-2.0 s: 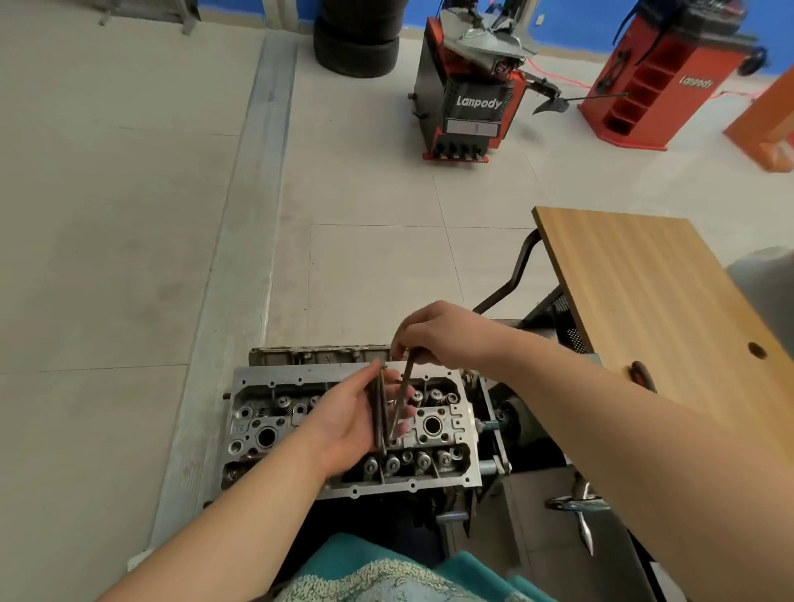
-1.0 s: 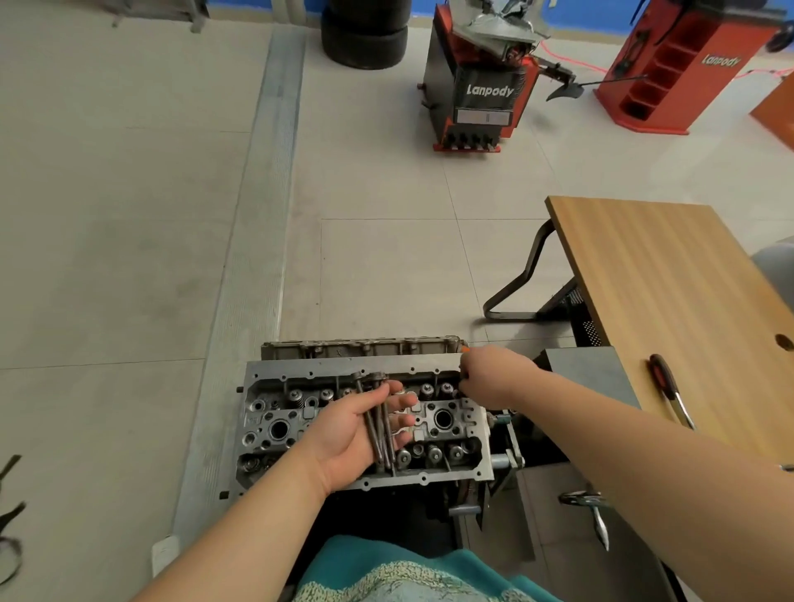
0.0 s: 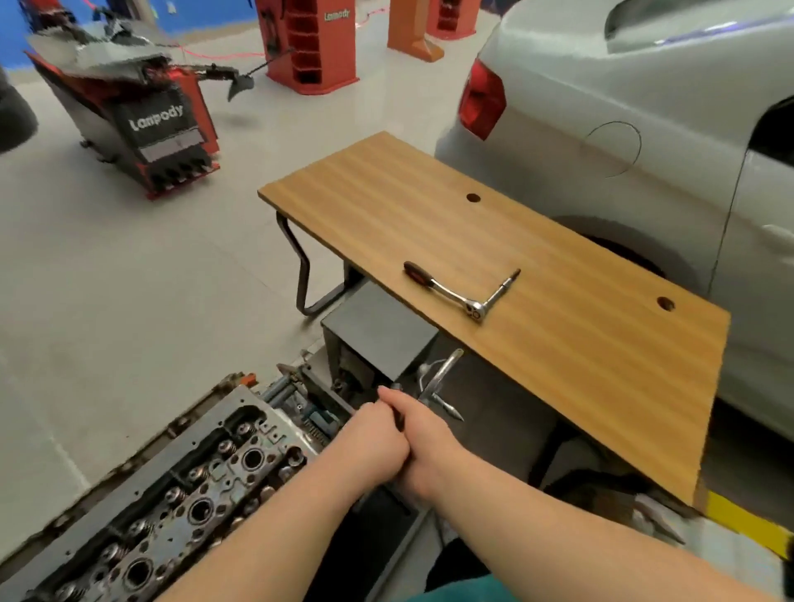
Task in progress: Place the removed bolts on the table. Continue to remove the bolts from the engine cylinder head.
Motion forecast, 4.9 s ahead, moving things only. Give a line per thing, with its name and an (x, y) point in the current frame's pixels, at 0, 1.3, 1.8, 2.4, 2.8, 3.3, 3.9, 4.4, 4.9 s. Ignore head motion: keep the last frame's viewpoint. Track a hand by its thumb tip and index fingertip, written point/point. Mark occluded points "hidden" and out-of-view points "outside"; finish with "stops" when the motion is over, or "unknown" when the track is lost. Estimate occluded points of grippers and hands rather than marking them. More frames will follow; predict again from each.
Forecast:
bunch of long dark bolts: hidden (573, 332) (577, 332) (581, 338) (575, 339) (573, 329) (570, 307) hidden hidden
ratchet wrench with red and black handle: (443, 290) (443, 290) (443, 290) (443, 290) (443, 290) (442, 286) (397, 205) (254, 301) outside
chrome socket extension with bit: (500, 290) (500, 290) (500, 290) (500, 290) (500, 290) (508, 286) (427, 288) (207, 351) outside
left hand: (396, 425)/(397, 416) (559, 331)/(556, 321) (564, 340)/(562, 327) (559, 339)/(570, 322) (553, 338)/(544, 310) (427, 294)/(423, 300) (446, 318)/(414, 279) (207, 347)/(211, 386) outside
right hand: (369, 396)/(367, 408) (565, 347)/(567, 326) (586, 343)/(580, 328) (582, 354)/(579, 335) (585, 354)/(584, 333) (462, 308)/(466, 304) (401, 229)/(406, 246) (194, 278)/(251, 272) outside

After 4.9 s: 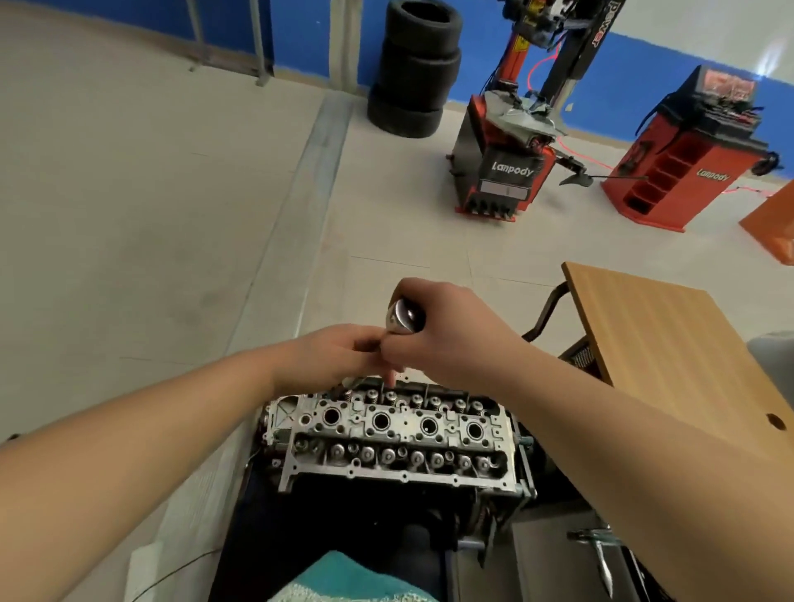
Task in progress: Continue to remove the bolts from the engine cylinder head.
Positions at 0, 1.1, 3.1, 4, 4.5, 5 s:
ratchet wrench with red and black handle: (407, 318) (361, 369) (406, 411) (339, 330) (307, 394) (398, 425)
left hand: (398, 364)/(405, 368) (353, 413)/(363, 409) (306, 408)/(316, 408) (294, 430)/(301, 439) (314, 420)/(313, 406) (315, 409)/(311, 399)
right hand: (385, 340)/(398, 330) (349, 389)/(363, 377) (262, 398)/(306, 397) (263, 447)/(274, 400) (347, 392)/(322, 388) (343, 408)/(328, 391)

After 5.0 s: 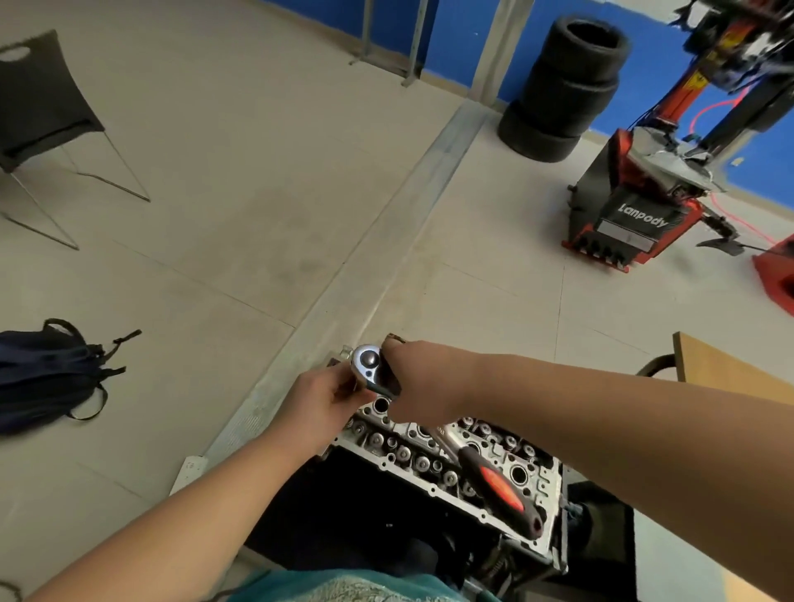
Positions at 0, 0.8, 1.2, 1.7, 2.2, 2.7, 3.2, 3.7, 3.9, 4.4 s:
ratchet wrench with red and black handle: (447, 437) (435, 335) (379, 374) (385, 370) (382, 376) (590, 445) (678, 594) (674, 580) (670, 578) (665, 526)
chrome socket extension with bit: hidden hidden hidden hidden hidden (356, 376) (359, 389) (348, 387) (351, 387) (334, 385)
left hand: (372, 392)/(372, 381) (360, 403)/(372, 388) (364, 398)/(370, 390) (365, 391)/(370, 368) (370, 392)/(382, 373) (367, 388)/(375, 374) (367, 387)/(368, 376) (358, 384)/(354, 372) (362, 385)/(360, 374) (349, 386)/(327, 366)
right hand: (399, 400)/(390, 379) (401, 368)/(365, 359) (398, 386)/(394, 365) (397, 388)/(381, 359) (375, 353)/(377, 368) (598, 460)/(578, 409) (653, 518)/(659, 475) (654, 519)/(678, 484) (644, 520)/(673, 490) (668, 550)/(667, 549)

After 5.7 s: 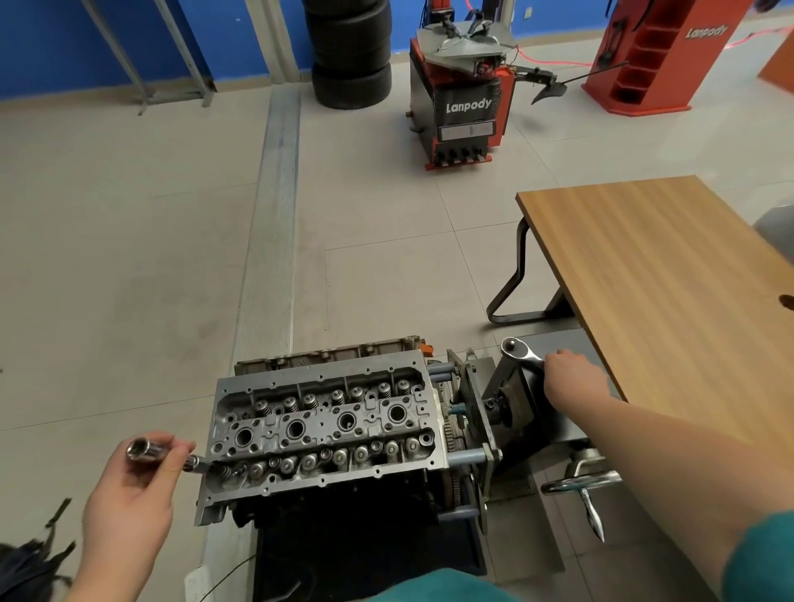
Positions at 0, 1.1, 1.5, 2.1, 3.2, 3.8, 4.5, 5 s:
ratchet wrench with red and black handle: (533, 360) (549, 374) stops
left hand: (176, 447)/(157, 440) (184, 450)/(183, 440) (176, 463)/(181, 473) (194, 473)/(198, 463) (198, 469)/(192, 459) (206, 473)/(207, 467) (203, 474)/(187, 476) (197, 478)/(193, 473)
right hand: (557, 377)/(553, 373) (368, 359)/(360, 351) (100, 459)/(153, 433) (132, 466)/(137, 455) (103, 487)/(109, 450) (100, 461)/(160, 454) (108, 455)/(146, 439) (89, 466)/(143, 437)

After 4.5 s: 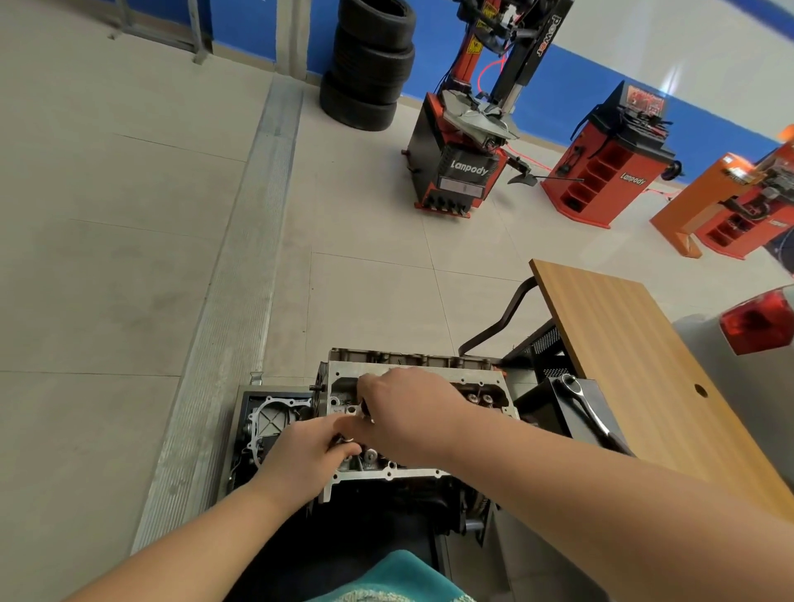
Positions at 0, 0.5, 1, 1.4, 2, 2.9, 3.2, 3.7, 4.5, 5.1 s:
chrome socket extension with bit: (361, 420) (357, 415) (359, 417) (349, 432) (343, 437) (352, 428) (356, 414) (345, 429) (344, 441) (358, 432)
right hand: (342, 412)/(373, 403) (332, 419)/(362, 401) (340, 426)/(366, 411) (377, 418)/(353, 416) (375, 424)/(341, 429) (368, 417)/(369, 413) (341, 417)/(356, 411) (367, 435)/(340, 420) (378, 431)/(361, 443) (367, 431)/(346, 410)

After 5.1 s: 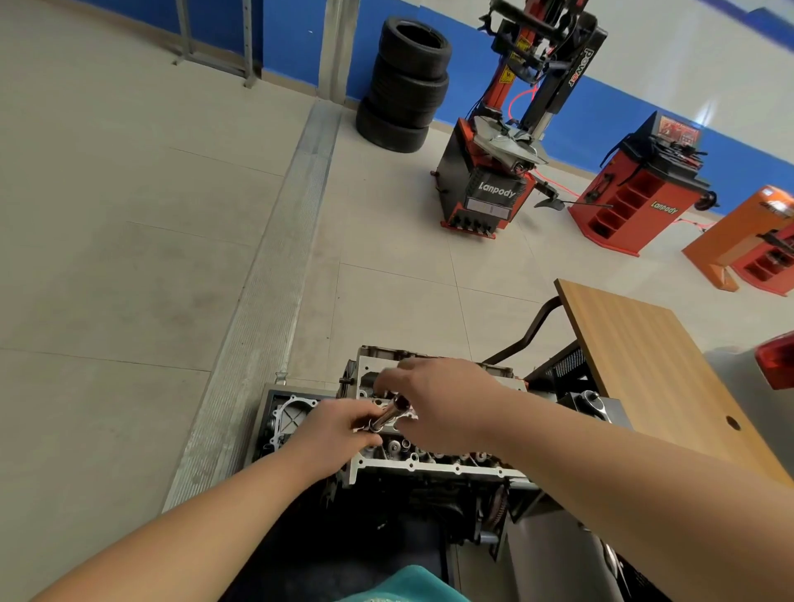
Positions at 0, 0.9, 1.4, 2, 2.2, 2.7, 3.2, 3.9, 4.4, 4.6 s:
chrome socket extension with bit: (388, 415) (378, 420) (377, 413) (381, 405) (379, 412) (373, 417) (385, 410) (379, 414) (404, 390) (423, 382)
left hand: (379, 440)/(387, 430) (384, 439)/(386, 419) (386, 434)/(386, 423) (379, 429)/(379, 425) (384, 438)/(390, 414) (371, 428)/(386, 423) (380, 435)/(388, 423) (377, 431)/(395, 426) (365, 447)/(367, 429) (376, 446)/(372, 432)
right hand: (399, 410)/(380, 391) (373, 406)/(393, 384) (397, 402)/(385, 394) (369, 410)/(361, 384) (392, 396)/(389, 391) (402, 412)/(380, 415) (369, 415)/(375, 393) (401, 408)/(367, 400) (392, 372)/(398, 371) (421, 361)/(424, 366)

